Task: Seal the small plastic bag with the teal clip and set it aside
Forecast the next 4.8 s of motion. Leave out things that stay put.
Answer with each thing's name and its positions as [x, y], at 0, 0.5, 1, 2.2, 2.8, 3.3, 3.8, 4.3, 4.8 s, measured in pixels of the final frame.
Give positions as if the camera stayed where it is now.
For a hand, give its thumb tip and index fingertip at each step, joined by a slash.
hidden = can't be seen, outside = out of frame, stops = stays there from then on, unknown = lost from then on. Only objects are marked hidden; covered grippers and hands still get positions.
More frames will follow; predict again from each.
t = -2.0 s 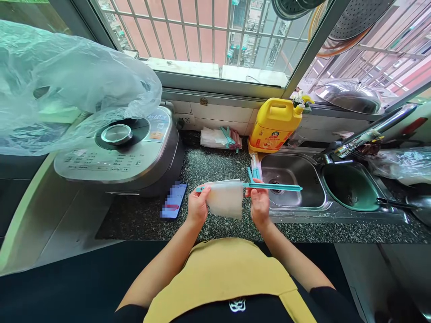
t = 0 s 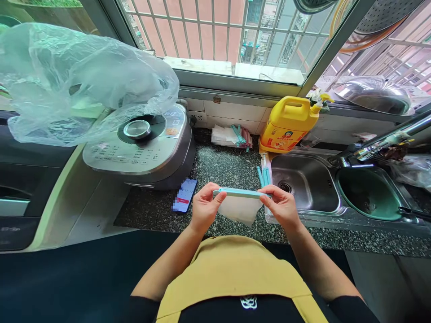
small translucent plastic bag: [240, 207] [240, 199] [242, 187] [235, 182] [231, 177] [232, 177] [235, 186] [239, 185] [232, 135]
teal sealing clip: [241, 193] [243, 177] [250, 163] [232, 165] [223, 159] [226, 156] [235, 169] [248, 167] [245, 132]
left hand: [225, 192]/[224, 195] [234, 193]/[231, 197] [225, 190]/[222, 202] [226, 167]/[221, 168] [216, 161]/[212, 162] [221, 158]/[217, 159] [227, 169]/[224, 172] [227, 183]/[228, 186] [221, 131]/[221, 128]
right hand: [259, 196]/[258, 194] [262, 183]/[261, 183] [267, 172]/[265, 173] [252, 175]/[252, 181] [294, 179]/[292, 184] [243, 186]/[246, 194] [249, 176]/[248, 165] [252, 173]/[252, 171] [244, 136]/[247, 139]

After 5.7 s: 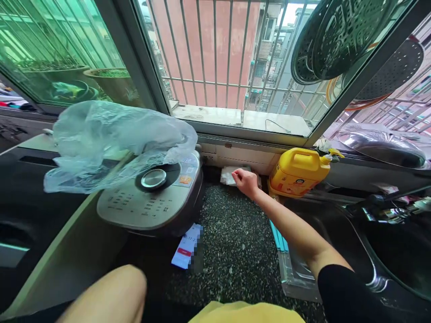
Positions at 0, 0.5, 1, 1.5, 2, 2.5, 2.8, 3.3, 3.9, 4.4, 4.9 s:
large clear plastic bag: hidden [157, 138] [154, 138] [150, 140] [138, 140] [237, 181] [271, 245] [254, 241] [293, 268] [298, 271] [259, 229]
right hand: [231, 174]/[231, 175] [147, 159]/[147, 160] [141, 156]/[146, 154] [155, 158]/[159, 160] [149, 130]/[157, 140] [376, 87]/[362, 116] [357, 164]/[362, 179] [283, 250]/[280, 250] [329, 243]/[327, 247] [336, 221]/[332, 212] [283, 287]/[274, 273]

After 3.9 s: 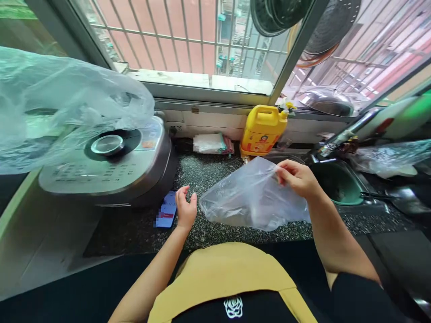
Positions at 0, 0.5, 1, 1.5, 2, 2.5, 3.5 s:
large clear plastic bag: [253, 196] [253, 191] [226, 175] [234, 187] [239, 209] [239, 199] [230, 204]
left hand: [196, 192]/[191, 188] [236, 158]/[232, 161] [179, 150]/[182, 158] [176, 170]/[177, 173] [181, 184]/[175, 175] [174, 180]/[168, 174] [215, 177]/[214, 181]
right hand: [276, 168]/[277, 175] [277, 146]/[277, 143] [249, 215]/[244, 210] [290, 188]/[288, 191] [297, 187]/[297, 187] [299, 183]/[298, 184] [256, 196]/[256, 190]

